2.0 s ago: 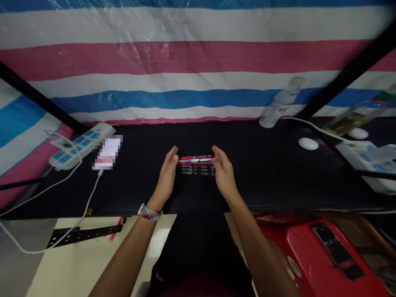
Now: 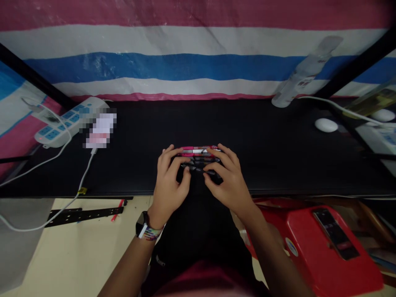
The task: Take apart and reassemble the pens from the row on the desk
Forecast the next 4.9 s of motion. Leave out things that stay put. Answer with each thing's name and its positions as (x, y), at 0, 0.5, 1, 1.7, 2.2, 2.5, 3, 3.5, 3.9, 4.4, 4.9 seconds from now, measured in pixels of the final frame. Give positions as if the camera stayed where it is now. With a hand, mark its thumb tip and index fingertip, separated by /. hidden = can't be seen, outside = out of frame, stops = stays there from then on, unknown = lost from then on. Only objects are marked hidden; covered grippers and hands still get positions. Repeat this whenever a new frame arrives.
black pen with grey grip: (197, 168) (199, 163) (199, 122) (198, 122) (200, 122) (198, 120) (199, 119) (199, 120) (198, 117) (199, 115) (201, 113)
left hand: (187, 166)/(192, 161) (192, 165)/(195, 160) (193, 126)/(190, 125) (194, 121)/(189, 123) (195, 122)/(193, 125) (196, 121)/(192, 121) (194, 117)/(187, 118) (194, 118)/(187, 122) (190, 116)/(183, 116) (187, 114)/(182, 112) (183, 114)/(180, 112)
right hand: (207, 172)/(203, 173) (212, 164)/(209, 164) (215, 113)/(217, 116) (211, 117)/(213, 120) (211, 119)/(213, 120) (211, 118)/(213, 118) (214, 117)/(215, 118) (214, 116)/(216, 117) (216, 116)/(218, 115) (223, 113)/(223, 113) (227, 112)/(227, 112)

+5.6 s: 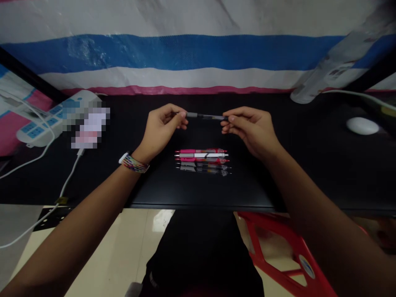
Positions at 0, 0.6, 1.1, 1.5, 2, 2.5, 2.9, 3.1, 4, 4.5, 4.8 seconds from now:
black pen with grey grip: (204, 116) (205, 118) (202, 115) (204, 119) (209, 114) (209, 111) (212, 111) stops
left hand: (191, 110)/(185, 119) (198, 120)/(191, 109) (197, 119)/(191, 112) (196, 120)/(191, 119) (196, 117)/(190, 114) (195, 117)/(190, 114) (194, 117)/(190, 114) (194, 118)/(190, 115) (194, 118)/(190, 116) stops
right hand: (224, 116)/(227, 115) (222, 113)/(225, 115) (221, 112)/(224, 114) (220, 114)/(224, 115) (235, 106)/(224, 105) (229, 111)/(226, 102) (230, 111)/(229, 97) (236, 101)/(230, 98) (235, 102)/(232, 98) (231, 101)/(230, 99) (239, 94)/(231, 98)

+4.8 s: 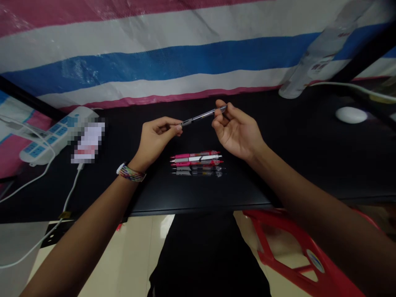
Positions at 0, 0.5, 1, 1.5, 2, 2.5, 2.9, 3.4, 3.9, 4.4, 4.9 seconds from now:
black pen with grey grip: (200, 116) (193, 122) (197, 144) (197, 151) stops
black pen with grey grip: (199, 172) (199, 172) (199, 172) (199, 172) (199, 172) (188, 197) (177, 209) (193, 130) (193, 126) (192, 124) (188, 122)
left hand: (186, 126)/(182, 125) (173, 117)/(174, 132) (191, 143)/(186, 145) (190, 147)/(189, 150) (185, 142)/(187, 147) (184, 141)/(187, 146) (185, 141)/(187, 147) (188, 130)/(187, 134) (182, 125)/(179, 134) (179, 119)/(178, 136) (183, 125)/(175, 117)
right hand: (223, 99)/(217, 103) (210, 114)/(212, 117) (208, 136)/(209, 134) (208, 150)/(206, 150) (204, 154)/(203, 158) (188, 196)/(198, 185) (178, 212)/(182, 215) (195, 132)/(195, 132) (200, 120)/(203, 123) (203, 117)/(204, 119) (204, 116)/(206, 118)

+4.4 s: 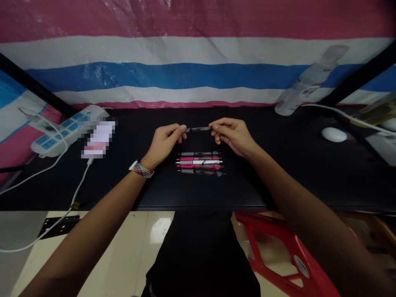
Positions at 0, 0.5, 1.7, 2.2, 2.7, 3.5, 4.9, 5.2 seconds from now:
black pen with grey grip: (199, 130) (195, 128) (196, 122) (197, 123) (197, 128) (198, 128) (198, 126) (198, 123)
left hand: (188, 125)/(185, 139) (191, 130)/(183, 122) (179, 122)/(177, 120) (179, 122)/(178, 121) (188, 126)/(181, 133) (184, 121)/(187, 124) (188, 128)/(188, 124) (189, 128)/(187, 122)
right hand: (210, 125)/(209, 126) (211, 124)/(211, 126) (224, 123)/(221, 120) (225, 122)/(223, 120) (210, 129)/(210, 126) (211, 126)/(211, 125) (215, 124)/(212, 122) (220, 121)/(212, 116)

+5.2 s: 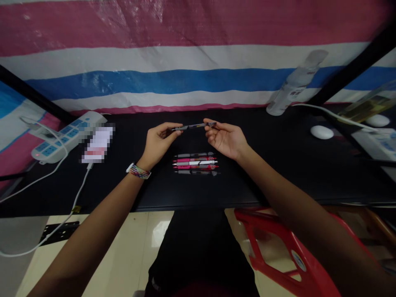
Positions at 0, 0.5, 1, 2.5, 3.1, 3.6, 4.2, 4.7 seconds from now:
black pen with grey grip: (193, 126) (193, 126) (194, 126) (193, 126) (195, 124) (194, 126) (194, 126) (194, 139)
left hand: (184, 131)/(183, 126) (185, 131)/(182, 127) (184, 130)/(181, 125) (184, 130)/(179, 126) (185, 130)/(181, 126) (185, 131)/(180, 126) (185, 131)/(181, 127) (188, 142)/(188, 139)
right hand: (214, 123)/(206, 119) (213, 122)/(210, 118) (215, 120)/(210, 117) (212, 118)/(207, 116) (218, 117)/(208, 114) (215, 122)/(209, 117) (215, 121)/(208, 117) (202, 139)/(196, 139)

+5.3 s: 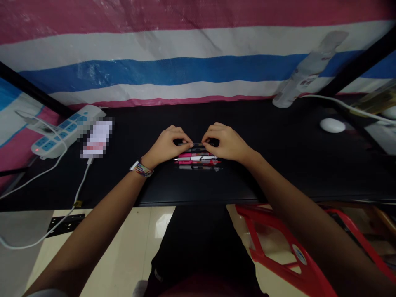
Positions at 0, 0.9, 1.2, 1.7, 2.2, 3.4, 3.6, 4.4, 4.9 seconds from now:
black pen with grey grip: (198, 167) (198, 167) (198, 167) (195, 172) (195, 158) (193, 129) (193, 129) (194, 131) (192, 126)
left hand: (193, 145)/(194, 145) (193, 145)/(192, 147) (193, 142)/(190, 147) (192, 141)/(190, 147) (186, 126)/(193, 137) (180, 121)/(176, 137) (182, 122)/(177, 137) (188, 133)/(188, 134) (188, 131)/(185, 125)
right hand: (206, 142)/(204, 146) (208, 144)/(207, 148) (202, 154)/(201, 158) (192, 176)/(195, 175) (196, 159)/(193, 162) (202, 129)/(204, 128) (203, 128)/(205, 127) (204, 127)/(207, 126) (205, 123)/(208, 122)

